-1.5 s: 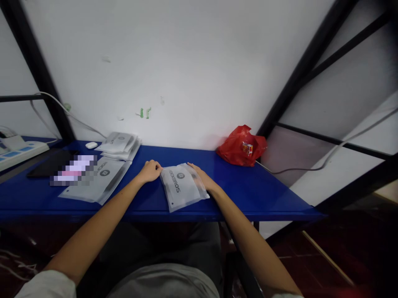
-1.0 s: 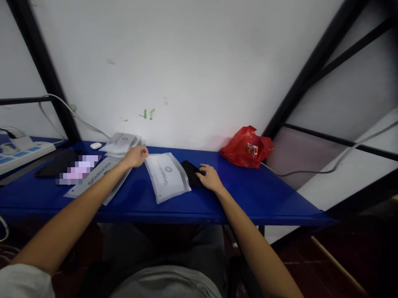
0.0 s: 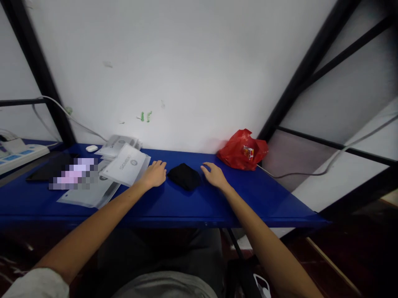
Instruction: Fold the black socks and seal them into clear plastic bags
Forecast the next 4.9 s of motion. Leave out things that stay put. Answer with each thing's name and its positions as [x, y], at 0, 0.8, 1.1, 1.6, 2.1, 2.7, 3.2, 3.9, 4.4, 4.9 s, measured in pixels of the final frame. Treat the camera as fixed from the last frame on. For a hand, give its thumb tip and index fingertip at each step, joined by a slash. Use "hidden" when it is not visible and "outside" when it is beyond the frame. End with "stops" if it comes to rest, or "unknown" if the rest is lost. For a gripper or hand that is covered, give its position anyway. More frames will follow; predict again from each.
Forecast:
black socks: [185, 176] [185, 176] [186, 176] [188, 180] [181, 188] [190, 182] [188, 178] [189, 182] [188, 176] [185, 177]
left hand: [165, 170]/[167, 166] [166, 169]/[169, 164] [194, 189]/[190, 181] [180, 166]/[179, 166] [171, 184]/[165, 180] [165, 173]/[164, 170] [168, 178]/[169, 168] [165, 177]/[162, 175] [165, 166]/[165, 166] [166, 175]/[164, 173]
right hand: [201, 167]/[200, 164] [202, 174]/[200, 170] [202, 174]/[201, 170] [202, 174]/[201, 170] [198, 174]/[197, 176] [215, 181]/[211, 181] [205, 177]/[200, 169] [207, 177]/[206, 176] [208, 168]/[204, 168] [212, 175]/[208, 175]

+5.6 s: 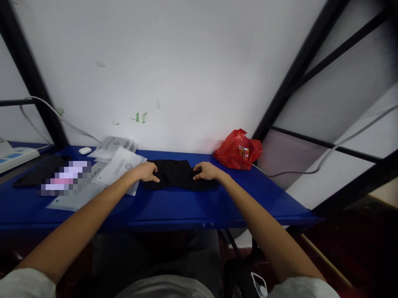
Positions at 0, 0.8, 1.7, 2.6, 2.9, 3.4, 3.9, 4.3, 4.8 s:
black socks: [178, 175] [182, 185] [182, 177] stops
left hand: [158, 180]/[156, 175] [170, 188]/[165, 177] [168, 182]/[162, 172] [167, 181]/[162, 172] [167, 181]/[163, 172] [167, 181]/[163, 173] [165, 180]/[163, 174] [166, 200]/[164, 191] [149, 194]/[152, 196]
right hand: [195, 179]/[194, 173] [198, 182]/[199, 179] [195, 176]/[196, 170] [195, 176]/[196, 170] [196, 176]/[196, 171] [196, 176]/[196, 170] [198, 175]/[197, 170] [189, 197]/[187, 187] [205, 192]/[199, 186]

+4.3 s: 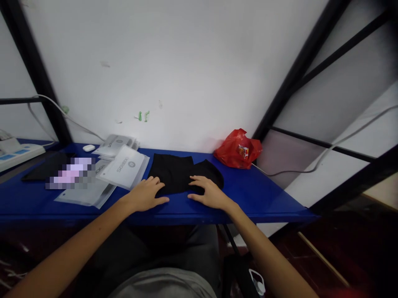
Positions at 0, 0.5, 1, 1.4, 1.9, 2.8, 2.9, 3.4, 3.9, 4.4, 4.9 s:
black socks: [183, 174] [183, 174] [182, 178] [180, 184] [182, 183] [183, 181] [184, 181] [184, 180] [182, 175] stops
left hand: [168, 195]/[166, 188] [151, 190]/[155, 192] [148, 193]/[152, 195] [152, 179]/[153, 181] [155, 173]/[157, 172] [151, 179]/[153, 183] [152, 174]/[154, 178] [168, 177]/[168, 169] [159, 170]/[155, 164] [156, 165]/[154, 158] [163, 173]/[157, 169]
right hand: [190, 194]/[188, 184] [206, 189]/[200, 184] [209, 190]/[204, 189] [209, 186]/[208, 190] [208, 181]/[205, 178] [212, 189]/[206, 187] [213, 185]/[208, 186] [192, 182]/[193, 174] [199, 177]/[197, 171] [202, 170]/[199, 165] [213, 177]/[210, 172]

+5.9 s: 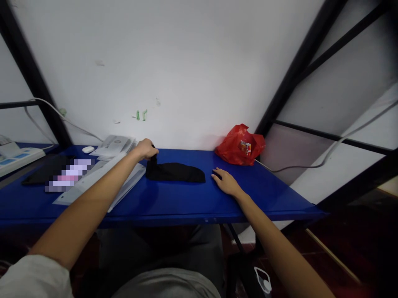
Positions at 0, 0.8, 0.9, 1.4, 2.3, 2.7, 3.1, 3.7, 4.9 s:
frosted plastic sock bag: [113, 180] [113, 180] [113, 180] [113, 180] [113, 180] [113, 180] [112, 184] [161, 174] [168, 170]
black socks: [173, 171] [170, 172] [168, 171] [171, 170] [180, 171] [169, 169] [175, 170] [219, 176] [222, 177]
left hand: [160, 153]/[157, 151] [159, 168]/[154, 165] [158, 170]/[152, 167] [159, 168]/[154, 168] [179, 172]/[179, 164] [152, 177]/[147, 174] [148, 180]/[145, 180] [177, 185]/[181, 184] [155, 176]/[160, 178]
right hand: [212, 175]/[211, 170] [168, 176]/[164, 170] [169, 175]/[165, 170] [176, 173]/[172, 166] [203, 172]/[202, 168] [170, 171]/[167, 164] [168, 173]/[165, 167] [208, 176]/[208, 168] [168, 185]/[161, 181]

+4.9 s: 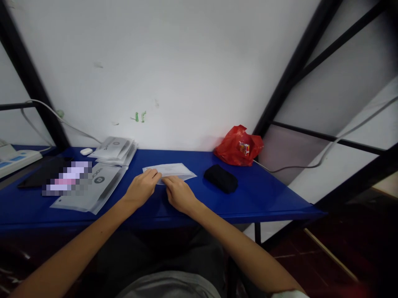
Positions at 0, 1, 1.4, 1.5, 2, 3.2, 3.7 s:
black socks: [221, 178] [216, 175] [212, 177] [212, 177] [210, 176] [204, 174] [179, 181]
left hand: [155, 178]/[159, 180] [149, 177]/[152, 177] [150, 177]/[153, 177] [151, 177]/[153, 177] [153, 178]/[156, 178] [152, 173]/[156, 173] [158, 173]/[160, 176]
right hand: [167, 186]/[160, 183] [212, 178]/[216, 179] [209, 190]/[211, 175] [210, 189]/[211, 175] [209, 184]/[208, 171] [214, 180]/[201, 167] [193, 193]/[176, 175]

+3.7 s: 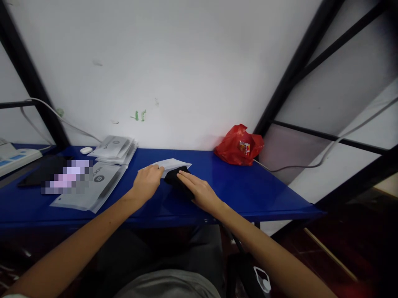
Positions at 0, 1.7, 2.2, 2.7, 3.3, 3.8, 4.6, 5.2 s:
frosted plastic sock bag: [169, 166] [162, 162] [167, 165] [166, 167] [165, 169] [164, 172] stops
black socks: [178, 180] [169, 167] hidden hidden [166, 174] [163, 178] stops
left hand: [158, 172]/[160, 175] [168, 176]/[172, 176] [165, 179]/[173, 176] [159, 181]/[166, 181] [154, 181]/[160, 181] [151, 182]/[158, 176] [154, 190]/[160, 185] [150, 189]/[159, 185]
right hand: [193, 192]/[176, 174] [175, 176]/[166, 166] unknown

